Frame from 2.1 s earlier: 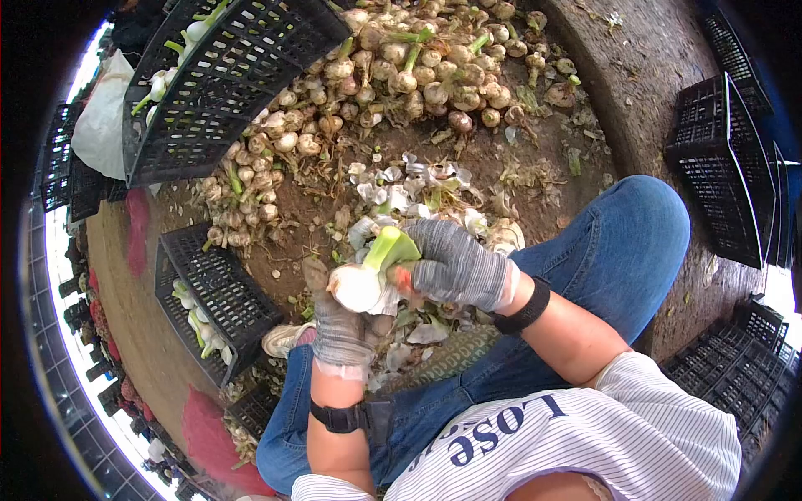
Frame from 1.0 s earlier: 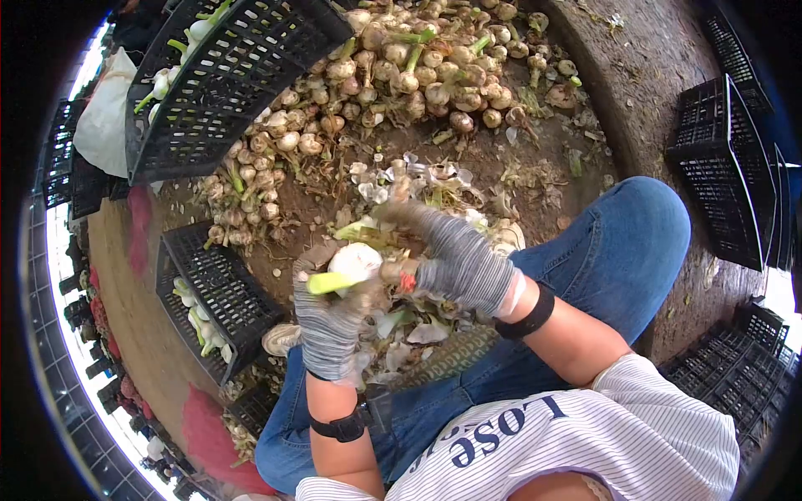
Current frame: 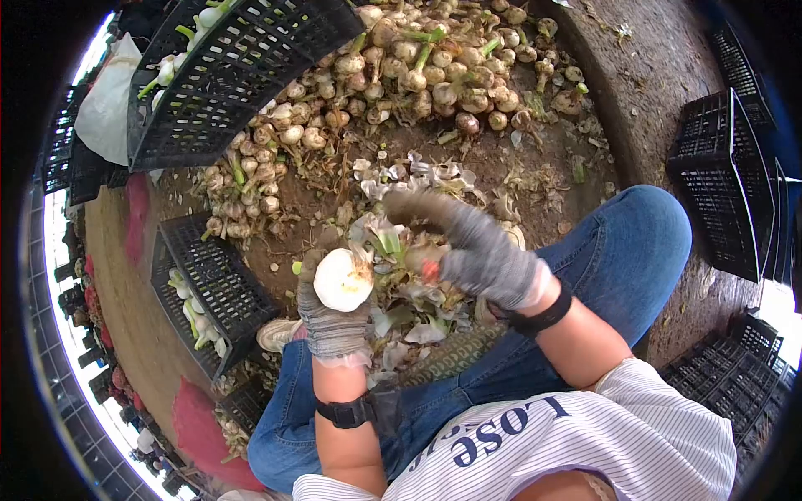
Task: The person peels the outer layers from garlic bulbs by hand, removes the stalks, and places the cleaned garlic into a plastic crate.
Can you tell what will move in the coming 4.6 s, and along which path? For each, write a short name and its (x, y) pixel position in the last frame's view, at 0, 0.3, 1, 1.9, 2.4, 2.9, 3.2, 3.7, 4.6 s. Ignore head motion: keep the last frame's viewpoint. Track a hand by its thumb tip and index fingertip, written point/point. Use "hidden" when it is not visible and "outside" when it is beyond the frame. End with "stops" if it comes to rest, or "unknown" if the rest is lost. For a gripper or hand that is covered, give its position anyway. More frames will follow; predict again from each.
garlic bulb with pale green stalk: (342, 279) (359, 289) (358, 269) hidden hidden hidden hidden hidden hidden
garlic bulb with long dry stalk: hidden hidden hidden hidden (332, 183) (363, 268) (370, 269) (373, 275) (350, 256)
left hand: (296, 257)/(325, 232) (321, 252)/(348, 233) (321, 237)/(329, 226) (285, 121)/(287, 99) (344, 190)/(325, 162) (410, 295)/(343, 248) (407, 289)/(352, 253) (323, 247)/(368, 246) (351, 279)/(325, 260)
right hand: (411, 263)/(397, 202) (389, 289)/(376, 261) (384, 281)/(378, 255) (393, 229)/(386, 204) (385, 254)/(387, 231) (401, 264)/(388, 229) (394, 251)/(383, 233) (404, 264)/(390, 248) (384, 268)/(382, 220)

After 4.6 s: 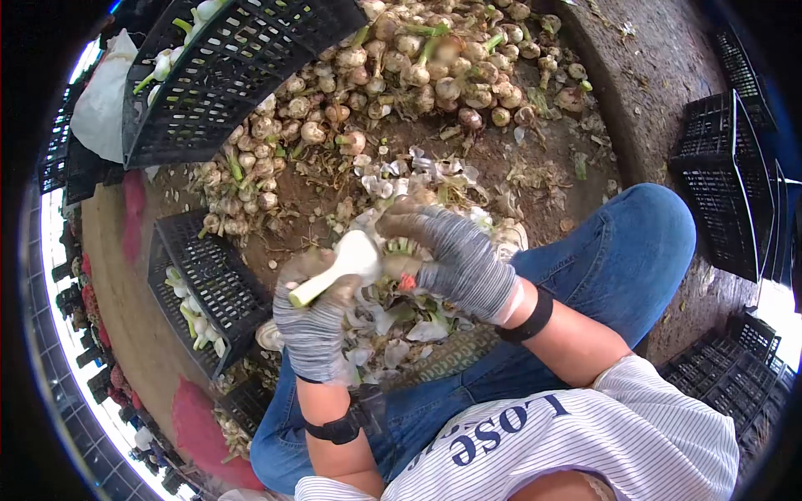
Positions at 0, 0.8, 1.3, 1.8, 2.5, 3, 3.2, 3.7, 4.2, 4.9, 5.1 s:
garlic bulb with long dry stalk: (356, 256) (226, 253) hidden hidden hidden hidden hidden hidden hidden hidden hidden
pinkish garlic bulb with green stalk: (352, 144) (352, 144) (352, 144) (380, 159) (381, 288) (378, 278) (375, 303) (339, 257) (357, 255) hidden hidden
left hand: (357, 280)/(330, 260) (209, 277)/(210, 257) (294, 179)/(285, 177) (380, 148)/(385, 149) (415, 305)/(370, 252) (309, 254)/(357, 247) (353, 283)/(382, 267) (318, 291)/(293, 262) (317, 267)/(324, 246) (311, 129)/(292, 134) (323, 142)/(299, 140)
right hand: (393, 268)/(390, 219) (402, 280)/(404, 264) (400, 241)/(405, 231) (415, 207)/(415, 181) (404, 270)/(396, 254) (416, 261)/(400, 241) (424, 251)/(407, 245) (515, 160)/(498, 140) (397, 258)/(395, 217) (401, 206)/(403, 185) (403, 204)/(403, 186)

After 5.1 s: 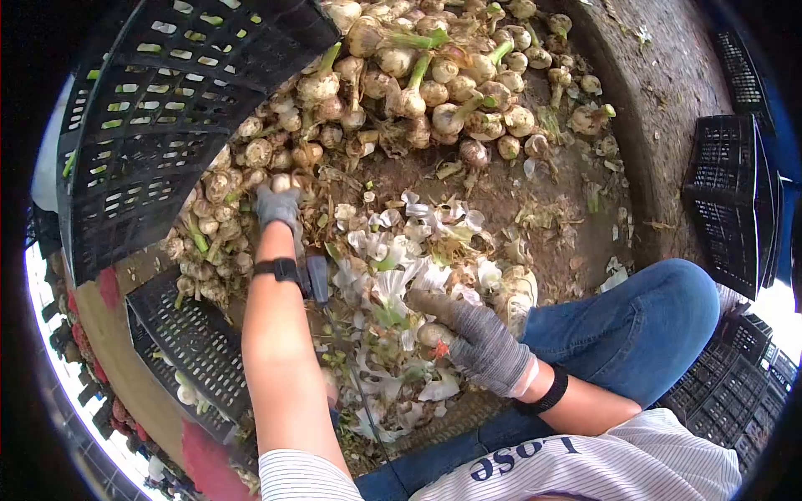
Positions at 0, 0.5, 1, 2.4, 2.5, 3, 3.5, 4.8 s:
garlic bulb with thick green stalk: (282, 184) (408, 430) (409, 451) (355, 394) (389, 413) (385, 407) hidden hidden
left hand: (295, 191)/(266, 189) (431, 460)/(407, 393) (361, 471)/(399, 413) (319, 434)/(336, 391) (351, 442)/(357, 403) (346, 438)/(351, 415) (173, 414)/(164, 406) (454, 455)/(404, 421)
right hand: (424, 343)/(416, 302) (445, 423)/(416, 380) (457, 442)/(437, 420) (433, 445)/(435, 418) (423, 445)/(419, 417) (469, 397)/(461, 349) (417, 402)/(411, 376) (442, 446)/(416, 409)

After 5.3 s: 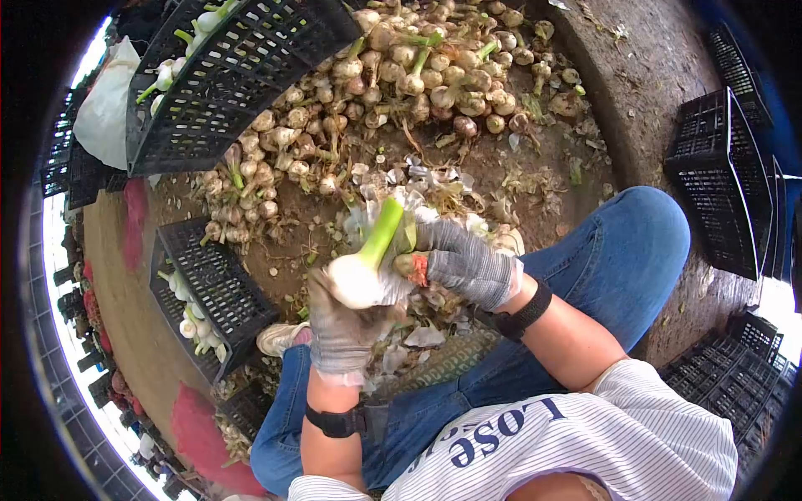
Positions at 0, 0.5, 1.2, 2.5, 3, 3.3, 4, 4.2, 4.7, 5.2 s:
small garlic bulb with thin stalk: (328, 184) (328, 184) (328, 184) (328, 174) (371, 261) (375, 280) (370, 278) (365, 266) (343, 250) (366, 248)
left hand: (322, 262)/(370, 252) (370, 279)/(358, 253) (305, 285)/(334, 249) (338, 171)/(322, 176) (398, 285)/(358, 241) (396, 301)/(356, 253) (350, 264)/(367, 252) (360, 265)/(350, 252) (325, 283)/(311, 256) (337, 264)/(343, 253)
right hand: (407, 264)/(390, 250) (410, 254)/(404, 254) (386, 281)/(367, 243) (393, 245)/(397, 232) (398, 252)/(386, 231) (396, 269)/(383, 247) (408, 257)/(395, 254) (403, 230)/(400, 243) (471, 171)/(468, 134) (397, 268)/(395, 237)

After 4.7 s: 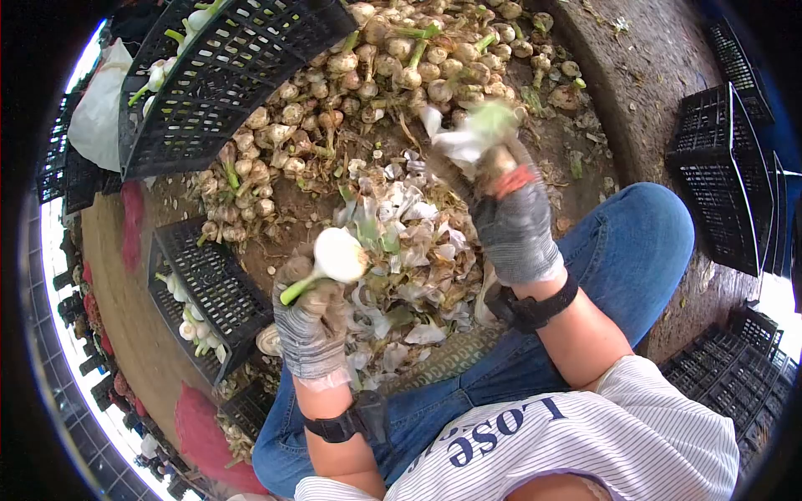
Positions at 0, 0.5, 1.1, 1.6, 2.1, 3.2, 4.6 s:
small garlic bulb with thin stalk: (340, 254) (363, 251) (361, 258) (360, 261) (377, 263) hidden hidden
left hand: (322, 288)/(307, 260) (333, 267)/(340, 255) (381, 282)/(352, 276) (332, 279)/(323, 272) (384, 283)/(359, 279) (222, 94)/(225, 88) (411, 284)/(364, 242)
right hand: (473, 169)/(469, 130) (395, 270)/(394, 238) (395, 267)/(387, 239) (411, 240)/(398, 216) (400, 260)/(398, 232) (400, 236)/(396, 213) (408, 253)/(400, 234)

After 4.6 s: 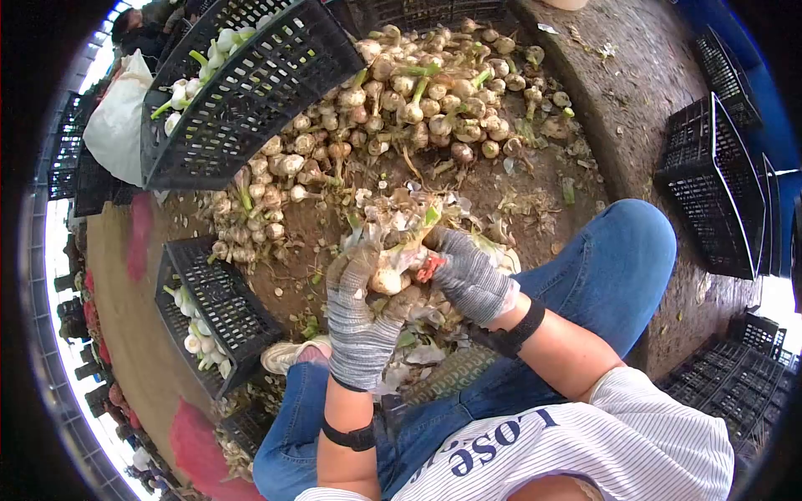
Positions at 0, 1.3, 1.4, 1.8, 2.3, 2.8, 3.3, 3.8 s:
garlic bulb with long green stalk: (387, 276) (386, 262) (377, 269) (330, 260) (370, 263) (365, 271) (367, 285) (310, 234)
left hand: (413, 291)/(374, 252) (372, 276)/(367, 259) (366, 278)/(357, 260) (324, 293)/(320, 269) (364, 287)/(346, 272) (345, 294)/(334, 271) (345, 293)/(343, 278) (267, 247)/(267, 223)
right hand: (411, 263)/(404, 248) (426, 239)/(410, 241) (442, 218)/(419, 222) (472, 228)/(475, 168) (399, 287)/(402, 252) (414, 259)/(403, 232) (404, 284)/(392, 253) (405, 264)/(404, 252)

